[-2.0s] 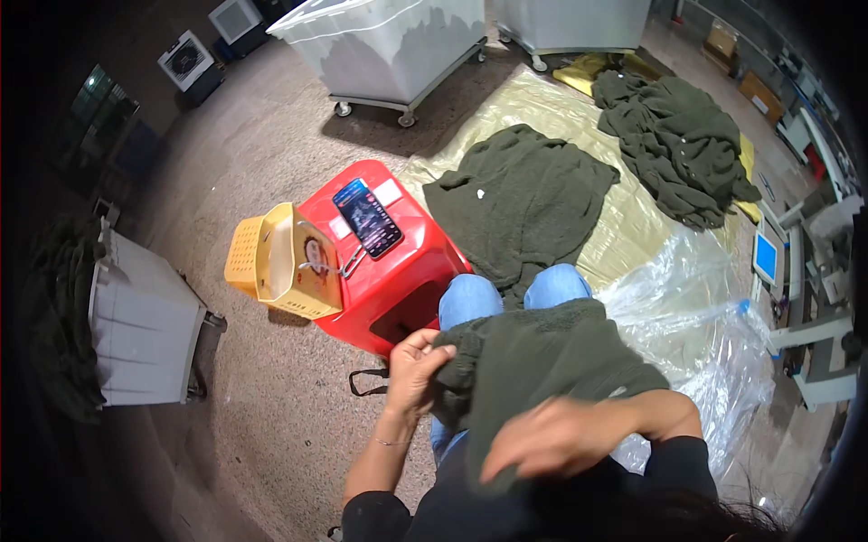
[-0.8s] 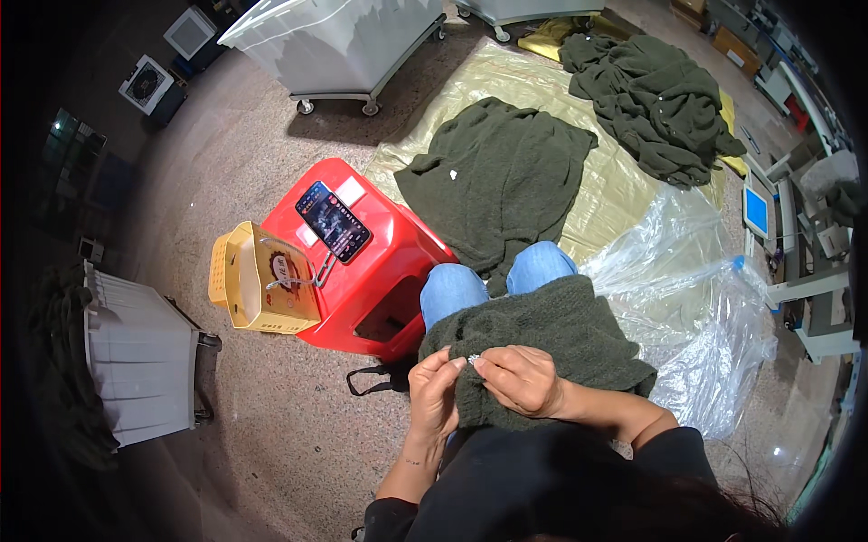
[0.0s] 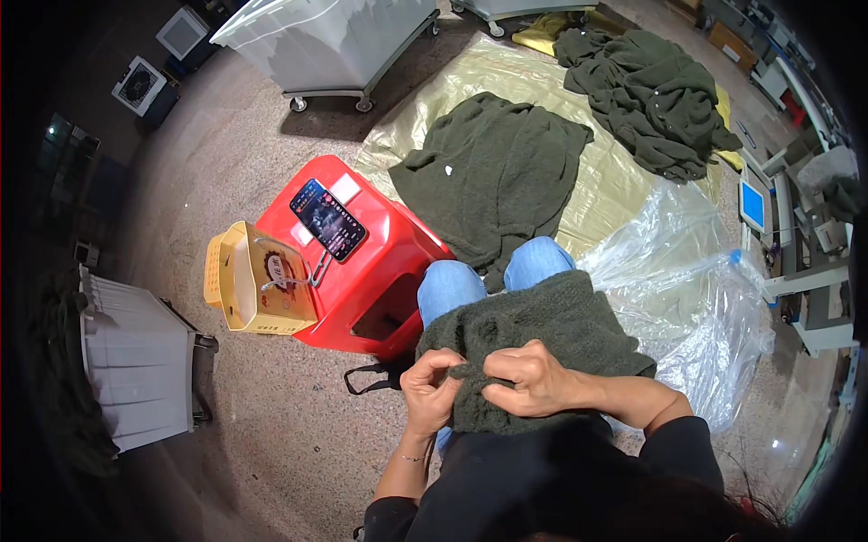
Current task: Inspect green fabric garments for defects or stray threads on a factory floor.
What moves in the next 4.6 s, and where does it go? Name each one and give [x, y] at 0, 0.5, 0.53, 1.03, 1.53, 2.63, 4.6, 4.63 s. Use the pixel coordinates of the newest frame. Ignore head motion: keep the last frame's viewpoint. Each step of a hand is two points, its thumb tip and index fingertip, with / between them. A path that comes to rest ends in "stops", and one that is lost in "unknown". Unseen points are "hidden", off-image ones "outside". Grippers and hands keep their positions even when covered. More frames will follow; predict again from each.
dark green knit cardigan: [532, 332] [532, 320] [533, 319] [510, 364] [516, 350] [524, 362] [522, 351] [522, 351]
left hand: [465, 369]/[460, 365] [462, 374]/[462, 362] [464, 373]/[465, 359] [422, 395]/[403, 393] [408, 345]/[403, 335] [450, 336]/[448, 324] [419, 318]/[428, 317] [426, 318]/[433, 316]
right hand: [492, 385]/[508, 377] [490, 369]/[478, 351] [491, 368]/[476, 350] [539, 301]/[545, 300] [553, 279]/[545, 259] [462, 314]/[470, 316] [553, 311]/[542, 293] [548, 317]/[538, 300]

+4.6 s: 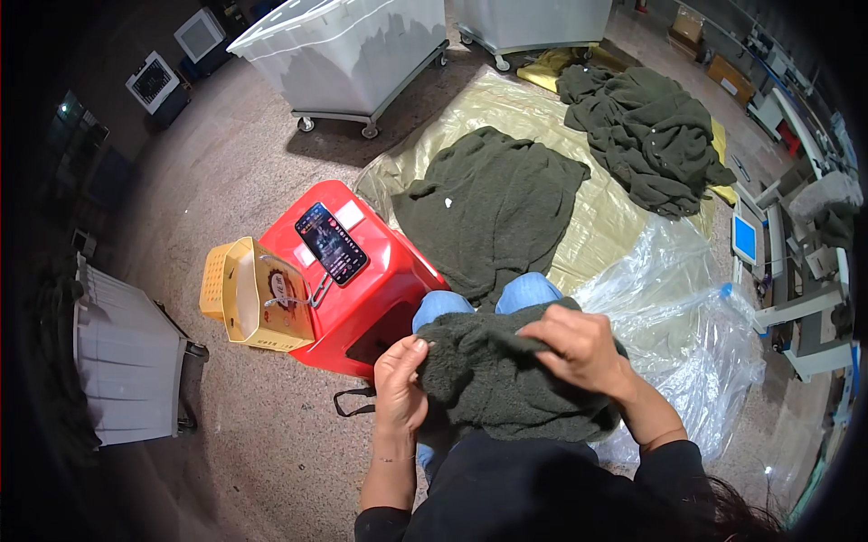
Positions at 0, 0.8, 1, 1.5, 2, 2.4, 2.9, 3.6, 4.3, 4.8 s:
dark green knit cardigan: [513, 379] [516, 395] [515, 402] [505, 380] [513, 394] [517, 396] [532, 345] [517, 375] [530, 336] [546, 341]
left hand: [422, 344]/[428, 343] [467, 371]/[463, 361] [461, 371]/[461, 364] [438, 371]/[424, 369] [454, 368]/[451, 361] [452, 356]/[448, 349] [441, 362]/[443, 349] [414, 357]/[422, 350] [450, 364]/[445, 350] [454, 368]/[449, 360]
right hand: [539, 348]/[530, 331] [498, 363]/[476, 352] [494, 377]/[485, 366] [521, 326]/[513, 316] [459, 354]/[462, 348] [458, 346]/[466, 346] [455, 378]/[466, 371] [571, 310]/[557, 297] [478, 377]/[471, 365] [487, 367]/[470, 356]

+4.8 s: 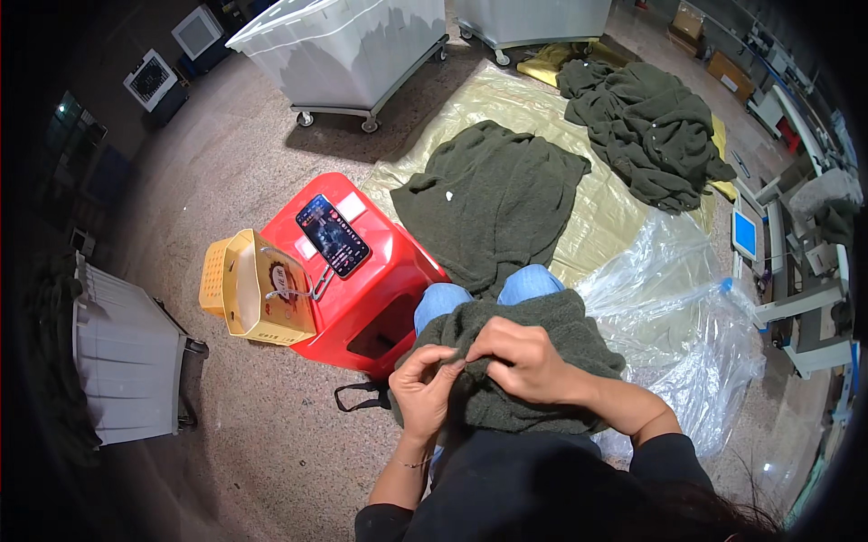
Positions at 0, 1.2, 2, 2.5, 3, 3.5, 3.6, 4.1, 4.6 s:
dark green knit cardigan: [549, 332] [505, 374] [502, 385] [513, 385] [542, 321] [524, 364] [521, 364] [525, 324] [517, 318]
left hand: [457, 359]/[452, 351] [425, 369]/[413, 365] [400, 417]/[385, 391] [485, 355]/[480, 346] [465, 350]/[467, 333] [432, 344]/[441, 336] [440, 340]/[450, 335] [470, 350]/[468, 340] [468, 361]/[466, 354]
right hand: [490, 358]/[474, 347] [522, 337]/[521, 326] [500, 354]/[504, 359] [495, 348]/[498, 340] [482, 356]/[488, 347] [583, 318]/[570, 300] [584, 325]/[570, 304] [503, 367]/[499, 355] [499, 368]/[496, 357]

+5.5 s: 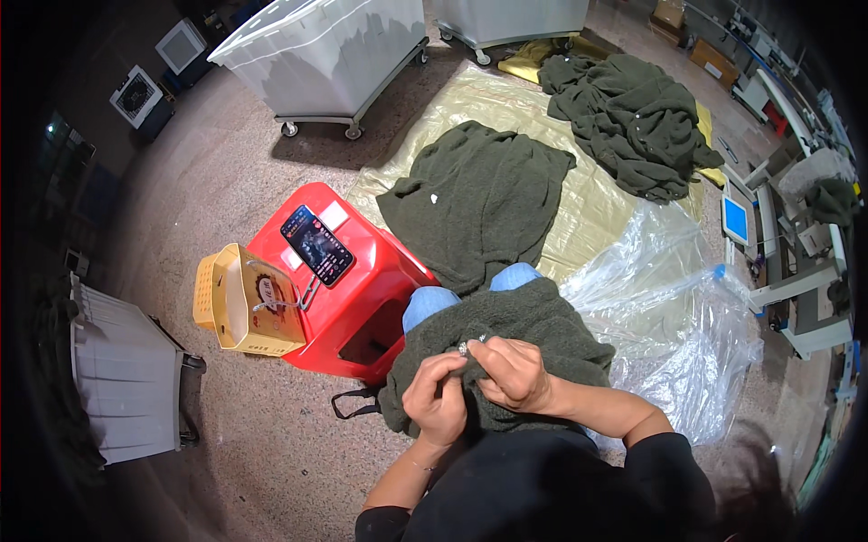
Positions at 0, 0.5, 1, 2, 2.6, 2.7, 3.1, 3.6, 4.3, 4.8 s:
dark green knit cardigan: [515, 328] [495, 364] [515, 342] [633, 192] stops
dark green knit cardigan: [479, 199] [479, 199] [479, 199] [475, 211] [475, 205] [486, 199] [516, 239] [508, 336] [524, 354] [482, 351]
left hand: [457, 365]/[458, 361] [414, 357]/[406, 355] [477, 404]/[478, 396] [440, 343]/[439, 334] [479, 294]/[472, 277] [495, 278]/[480, 247] [453, 246]/[450, 232] [221, 377]/[226, 321] [411, 380]/[395, 369] [447, 381]/[441, 370]
right hand: [481, 368]/[475, 349] [523, 343]/[512, 324] [520, 415]/[498, 397] [514, 268]/[514, 259] [530, 231]/[534, 225] [539, 229]/[541, 219] [679, 288]/[670, 276] [693, 343]/[699, 314] [658, 268]/[657, 267] [486, 391]/[474, 385]

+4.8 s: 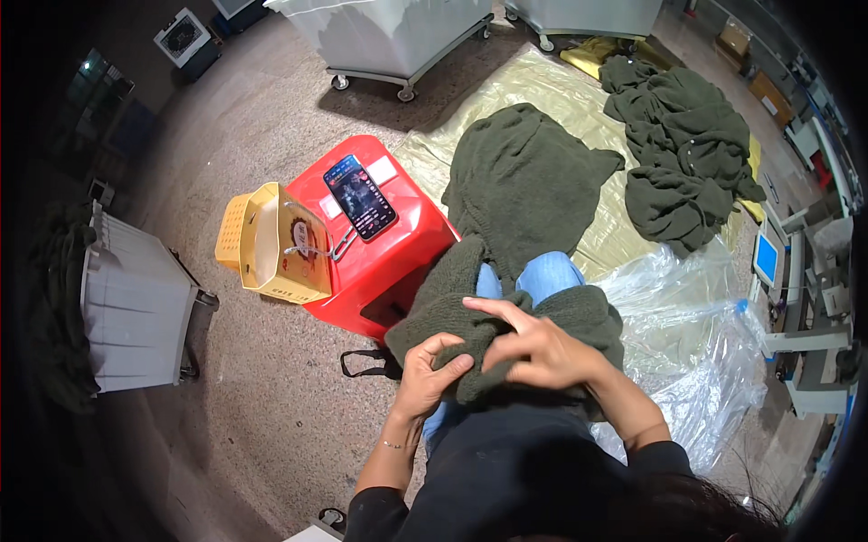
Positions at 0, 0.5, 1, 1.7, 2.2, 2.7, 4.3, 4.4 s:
dark green knit cardigan: [505, 332] [518, 328] [525, 319] [525, 314] [523, 317] [507, 334] [532, 314] [533, 314]
left hand: [469, 356]/[464, 344] [448, 331]/[449, 321] [471, 345]/[473, 330] [469, 355]/[463, 343] [469, 358]/[467, 350] [432, 343]/[433, 338] [452, 333]/[451, 321] [439, 330]/[439, 317]
right hand: [507, 373]/[497, 365] [490, 382]/[477, 371] [501, 371]/[493, 360] [499, 356]/[486, 340] [489, 365]/[501, 357] [533, 307]/[531, 286] [486, 344]/[491, 336] [489, 348]/[493, 339]

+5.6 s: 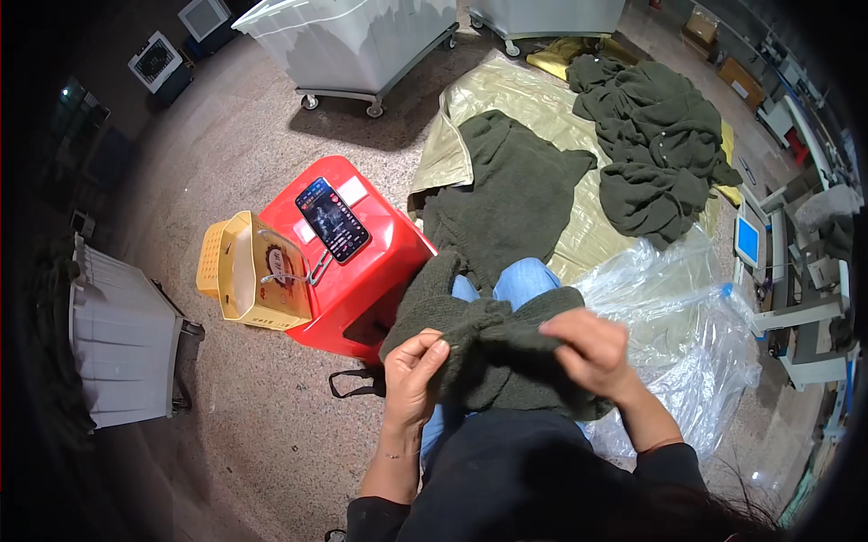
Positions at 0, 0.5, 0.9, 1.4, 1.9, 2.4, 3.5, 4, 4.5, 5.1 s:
dark green knit cardigan: [495, 350] [498, 324] [488, 322] [490, 327] [494, 325] [493, 327] [503, 324] [483, 350] [451, 430] [498, 372]
left hand: [441, 346]/[447, 343] [471, 349]/[473, 346] [475, 366]/[468, 356] [466, 369]/[463, 367] [468, 378]/[458, 375] [463, 373]/[458, 374] [466, 369]/[464, 356] [391, 375]/[391, 372] [279, 501]/[291, 479] [451, 331]/[456, 328]
right hand: [562, 337]/[553, 325] [503, 362]/[493, 352] [504, 365]/[493, 355] [491, 392]/[505, 381] [490, 385]/[499, 378] [494, 387]/[504, 375] [487, 371]/[491, 361] [526, 324]/[511, 318] [577, 402]/[554, 409] [475, 325]/[476, 323]

